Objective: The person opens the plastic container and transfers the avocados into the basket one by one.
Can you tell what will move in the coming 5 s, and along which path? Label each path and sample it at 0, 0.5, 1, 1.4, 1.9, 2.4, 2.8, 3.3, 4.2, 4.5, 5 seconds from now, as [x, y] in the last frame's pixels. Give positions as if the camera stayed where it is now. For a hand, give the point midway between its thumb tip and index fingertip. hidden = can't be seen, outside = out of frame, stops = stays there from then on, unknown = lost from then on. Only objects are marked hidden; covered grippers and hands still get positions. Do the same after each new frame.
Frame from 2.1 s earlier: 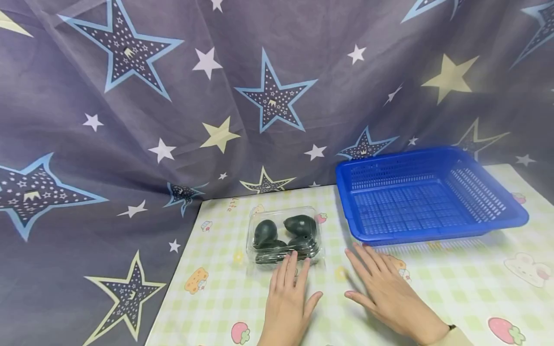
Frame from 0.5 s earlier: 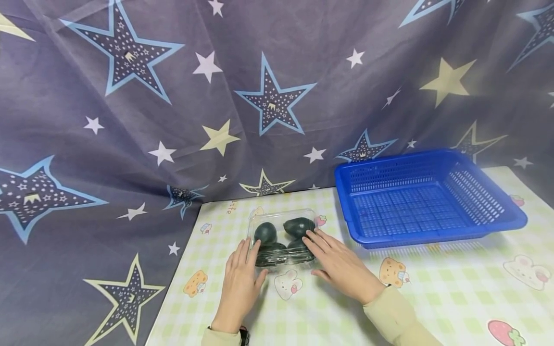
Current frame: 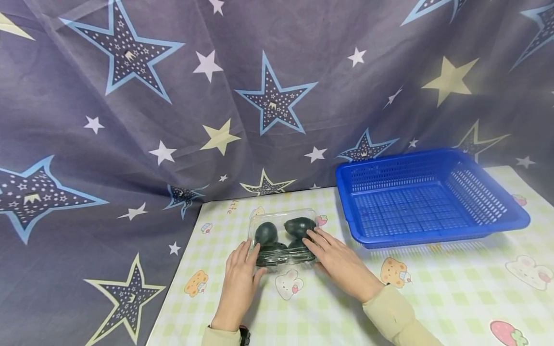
left hand: [256, 255] [256, 255] [253, 255] [253, 253] [254, 252] [256, 251] [253, 249] [252, 249] [253, 249] [253, 249] [252, 240]
right hand: [302, 251] [302, 250] [302, 249] [301, 250] [303, 248] [303, 249] [302, 249] [300, 249] [299, 243] [300, 244] [299, 236]

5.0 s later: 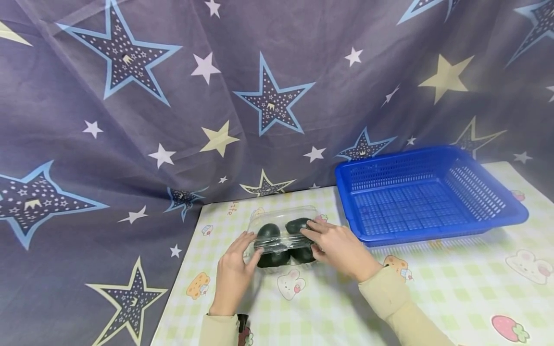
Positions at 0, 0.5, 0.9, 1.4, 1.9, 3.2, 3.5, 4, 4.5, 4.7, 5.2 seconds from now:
clear plastic clamshell container: [285, 236] [285, 236] [286, 236] [285, 233] [284, 232] [284, 224] [285, 223] [287, 229] stops
left hand: [253, 241] [253, 238] [248, 228] [241, 214] [236, 210] [242, 214] [241, 216] [244, 226] [244, 236] [245, 238] [245, 240]
right hand: [299, 236] [302, 228] [308, 220] [306, 209] [303, 200] [303, 198] [301, 202] [296, 213] [298, 224] [299, 228] [297, 231]

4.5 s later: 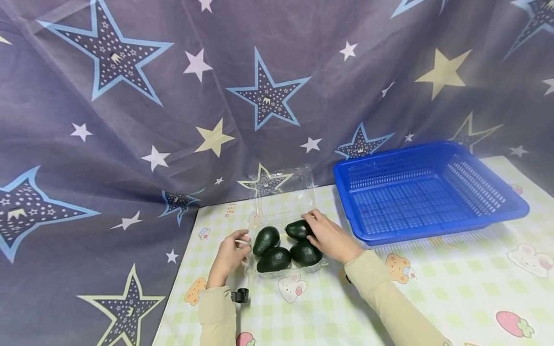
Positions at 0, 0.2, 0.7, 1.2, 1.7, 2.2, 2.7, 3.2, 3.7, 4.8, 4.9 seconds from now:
dark green avocado: [301, 230] [301, 232] [301, 234] [300, 233] [300, 234] [299, 231] [301, 227] [307, 223] [320, 215] [348, 206] [351, 205]
right hand: [297, 225] [298, 228] [297, 232] [295, 233] [295, 235] [293, 232] [295, 227] [301, 223] [314, 215] [340, 206] [343, 206]

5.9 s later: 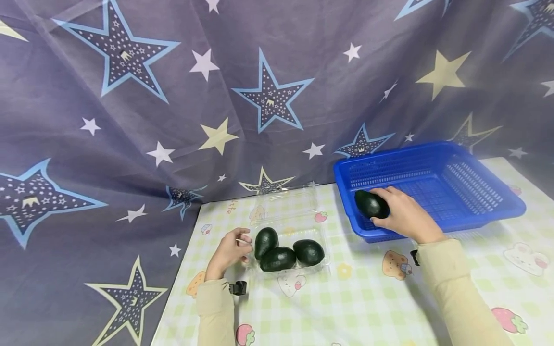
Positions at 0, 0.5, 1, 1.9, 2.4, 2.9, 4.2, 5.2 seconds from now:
dark green avocado: [372, 205] [369, 209] [369, 214] stops
right hand: [362, 205] [358, 208] [359, 212] [362, 210] [354, 203] [343, 205] [307, 226] [294, 249]

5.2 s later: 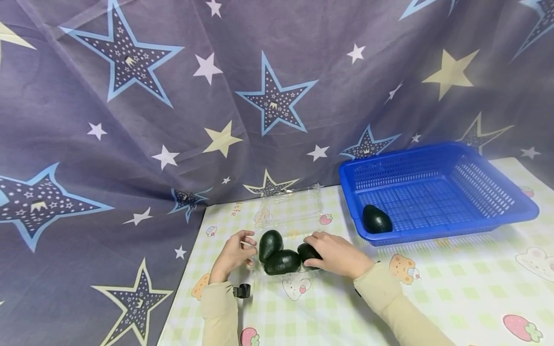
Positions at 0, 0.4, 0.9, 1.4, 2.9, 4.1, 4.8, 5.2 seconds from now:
dark green avocado: [312, 255] [311, 254] [309, 254] [309, 253] [325, 228] [351, 213] [372, 209] [383, 208]
right hand: [298, 252] [297, 254] [297, 254] [296, 253] [315, 226] [340, 211] [360, 205] [373, 204]

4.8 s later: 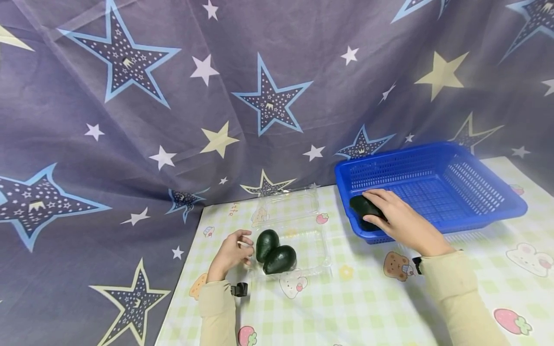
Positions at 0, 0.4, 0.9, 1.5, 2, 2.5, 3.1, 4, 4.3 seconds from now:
dark green avocado: [366, 208] [377, 206] [386, 209] [392, 211] [395, 212] [400, 214] [402, 214] stops
right hand: [355, 204] [367, 202] [374, 204] [380, 205] [382, 207] [382, 210] [378, 209] [336, 208] [320, 212]

